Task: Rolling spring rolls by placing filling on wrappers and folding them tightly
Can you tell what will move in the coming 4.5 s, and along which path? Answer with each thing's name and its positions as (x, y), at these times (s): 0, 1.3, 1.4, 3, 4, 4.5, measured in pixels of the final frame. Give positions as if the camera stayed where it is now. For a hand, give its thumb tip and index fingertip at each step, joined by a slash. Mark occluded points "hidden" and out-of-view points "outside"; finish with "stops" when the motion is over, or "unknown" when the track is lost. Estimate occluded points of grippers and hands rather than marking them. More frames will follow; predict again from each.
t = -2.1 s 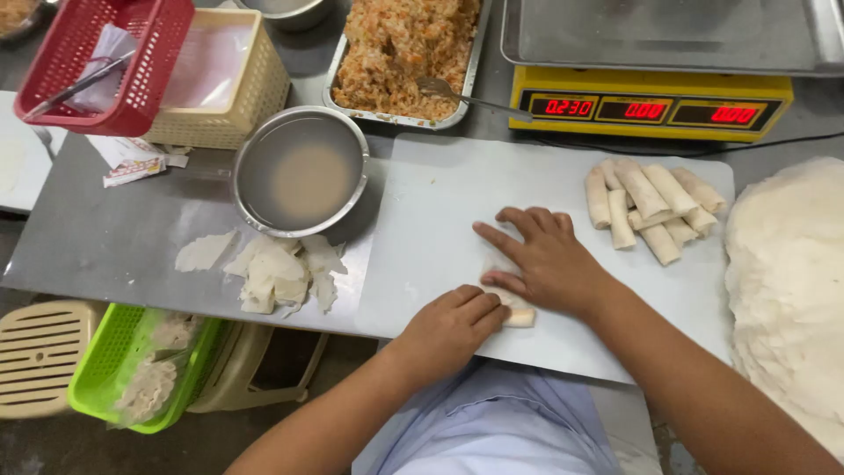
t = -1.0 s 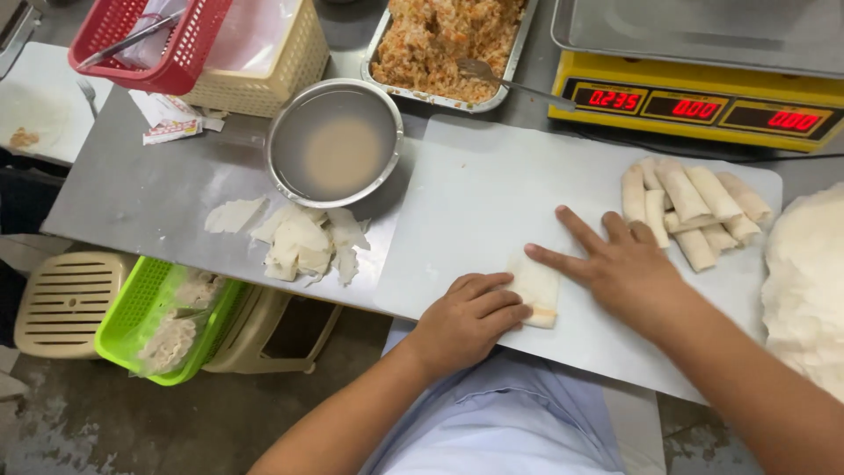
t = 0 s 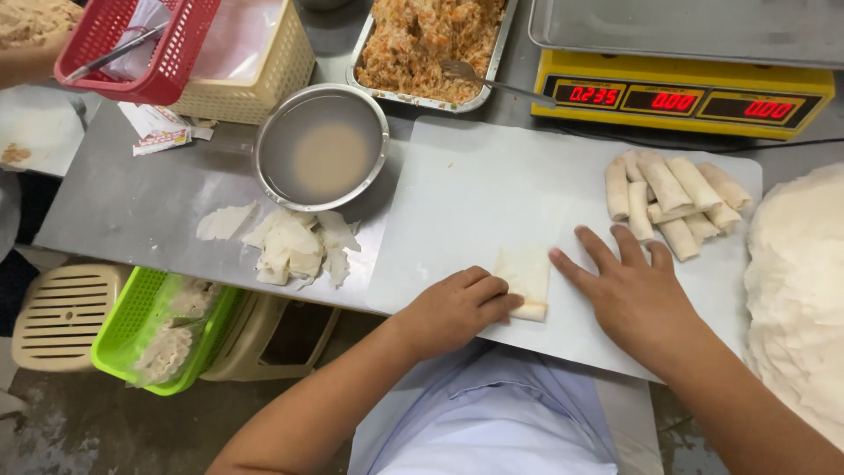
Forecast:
small spring roll: (525, 307) (522, 285) (522, 283) (640, 174) stops
round wrapper made into a spring roll: hidden hidden hidden hidden (759, 337) (715, 302)
left hand: (508, 313)/(517, 297) (505, 296)/(508, 283) (505, 288)/(509, 274) (508, 280)/(513, 262) (677, 330)/(679, 240) (673, 227)/(679, 175)
right hand: (608, 286)/(556, 254) (529, 301)/(533, 286) (535, 291)/(539, 282) (663, 239)/(683, 212) outside (736, 303)/(728, 228)

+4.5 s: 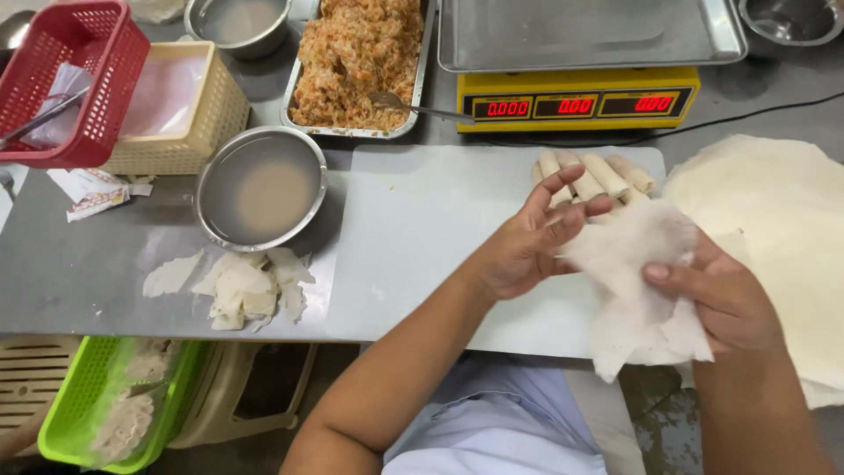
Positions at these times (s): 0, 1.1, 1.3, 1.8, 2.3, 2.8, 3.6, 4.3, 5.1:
round wrapper made into a spring roll: (638, 280) (422, 264) (424, 267) (424, 267) (424, 267) (424, 267) (424, 267) (424, 267) (411, 256)
thin round wrapper: hidden hidden (666, 307) (525, 288) stops
metal fork: (419, 110) (419, 110) (419, 110) (403, 100) (396, 93) (390, 105) (461, 301) (461, 259) (404, 112)
left hand: (577, 219)/(582, 172) (487, 325)/(480, 269) (497, 353)/(498, 283) (426, 326)/(463, 293) (430, 323)/(457, 291) (448, 346)/(456, 309) (401, 329)/(412, 337) (409, 338)/(414, 338) (417, 292)/(414, 267)

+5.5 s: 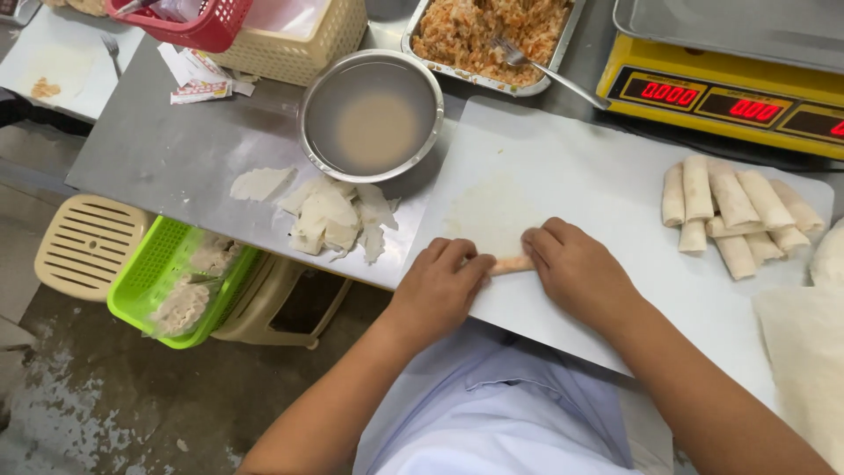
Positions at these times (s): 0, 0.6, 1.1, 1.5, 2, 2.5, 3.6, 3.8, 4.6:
round wrapper made into a spring roll: (504, 251) (497, 238) (516, 235) (506, 218) (504, 218) (519, 273) (520, 277) (519, 272) (518, 267)
left hand: (483, 271)/(486, 263) (465, 264)/(462, 264) (502, 266)/(513, 254) (505, 265)/(518, 243) (498, 238)/(497, 230) (508, 289)/(511, 268) (506, 294)/(513, 273) (504, 297)/(512, 270) (503, 276)/(504, 267)
right hand: (531, 252)/(527, 240) (509, 270)/(481, 244) (555, 280)/(538, 253) (523, 274)/(510, 257) (515, 219)/(518, 211) (468, 147)/(434, 129) (545, 250)/(492, 217) (580, 263)/(528, 222) (524, 282)/(525, 270)

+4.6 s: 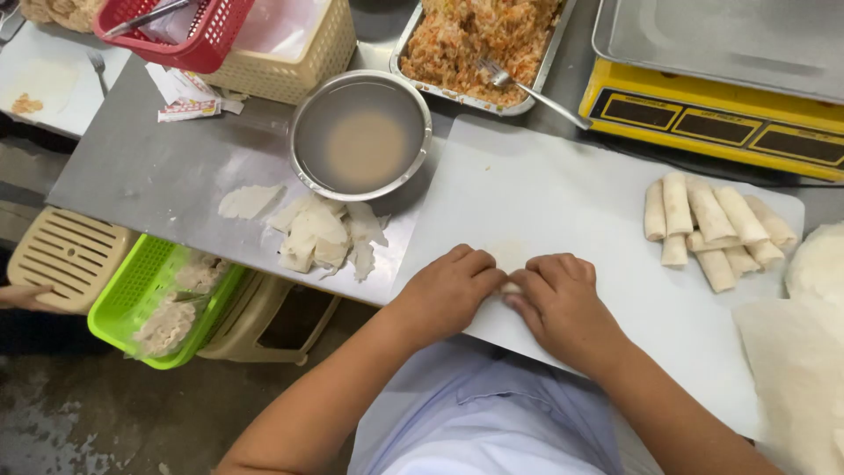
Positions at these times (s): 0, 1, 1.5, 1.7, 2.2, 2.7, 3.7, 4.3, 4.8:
round wrapper made into a spring roll: (509, 277) (504, 231) (697, 192) stops
thin round wrapper: (794, 376) (794, 376) (812, 389) (816, 392) (688, 317) (633, 284) (509, 284) (507, 259) (502, 265)
left hand: (495, 285)/(496, 277) (487, 194)/(486, 193) (470, 248)/(481, 235) (450, 256)/(463, 247) (638, 312)/(623, 227) (559, 253)/(567, 243) (498, 244)/(528, 227) (464, 214)/(486, 190) (534, 319)/(530, 270)
right hand: (516, 292)/(516, 279) (518, 241)/(514, 217) (769, 248)/(793, 226) outside (794, 273)/(800, 256) (727, 278)/(729, 262) outside (709, 311)/(686, 279) (562, 248)/(556, 239)

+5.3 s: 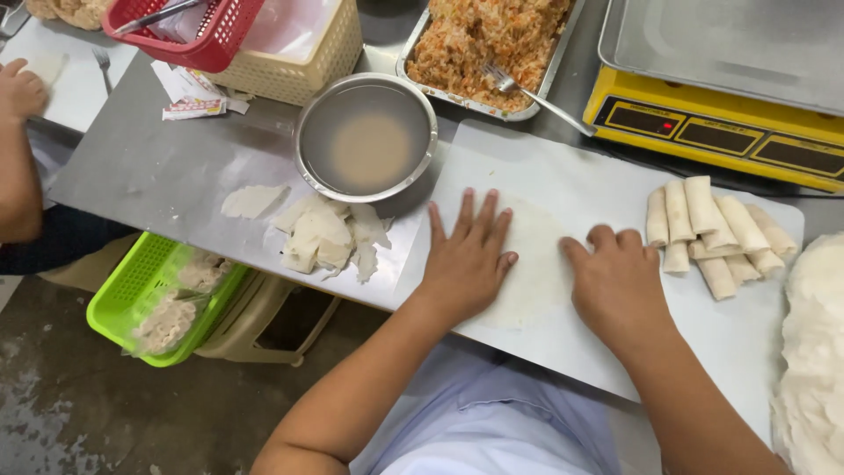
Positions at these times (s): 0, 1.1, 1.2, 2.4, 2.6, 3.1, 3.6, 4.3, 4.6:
thin round wrapper: (517, 261) (499, 273) stops
metal fork: (539, 100) (539, 82) (530, 95) (534, 110) stops
torn wrapper piece: hidden hidden hidden (322, 220) (327, 214) (398, 215) (368, 229) (349, 236) (387, 257)
left hand: (523, 255)/(514, 218) (556, 331)/(546, 262) (556, 331)/(546, 262) (304, 219)/(307, 210) (308, 212)/(321, 206) (374, 223)/(391, 207) (335, 233)/(349, 234) (361, 247)/(341, 242) (390, 263)/(377, 247)
right hand: (589, 256)/(568, 241) (573, 119)/(563, 106) (564, 127)/(544, 103) (392, 276)/(363, 257) (391, 266)/(369, 253) (429, 239)/(413, 215) (419, 215)/(422, 202) (406, 189)/(392, 194) (426, 177)/(409, 185)

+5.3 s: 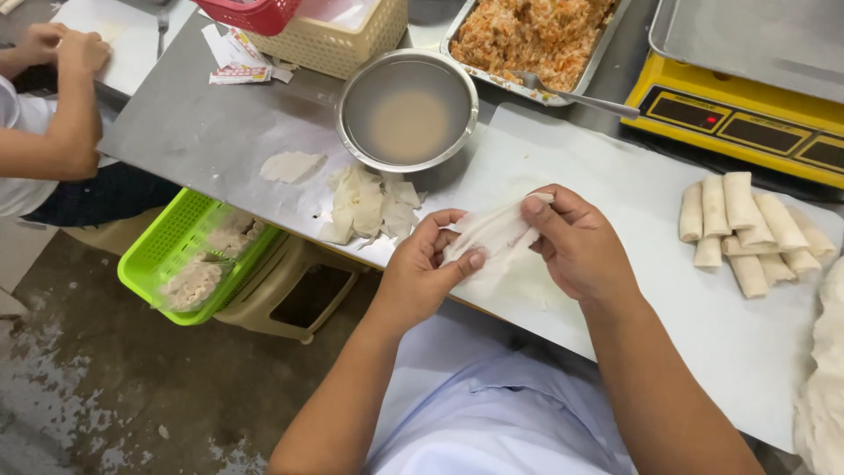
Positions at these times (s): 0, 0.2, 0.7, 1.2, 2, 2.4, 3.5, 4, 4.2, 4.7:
torn wrapper piece: (493, 243) (499, 240) (538, 244) (549, 248) (528, 237) (506, 240) (493, 232) (504, 235) (501, 231) (508, 231)
left hand: (480, 257)/(467, 223) (482, 236)/(477, 228) (466, 246)/(464, 241) (437, 208)/(425, 185) (508, 201)/(509, 194) (471, 266)/(480, 262) (469, 219)/(474, 200) (488, 217)/(483, 216) (475, 218)/(481, 204) (486, 222)/(495, 203)
right hand: (528, 203)/(519, 205) (529, 216)/(517, 209) (617, 207)/(602, 209) (596, 203)/(582, 204) (565, 231)/(561, 221) (549, 259)/(528, 249) (507, 192)/(501, 182) (524, 192)/(522, 188) (516, 191)/(512, 187) (522, 203)/(524, 203)

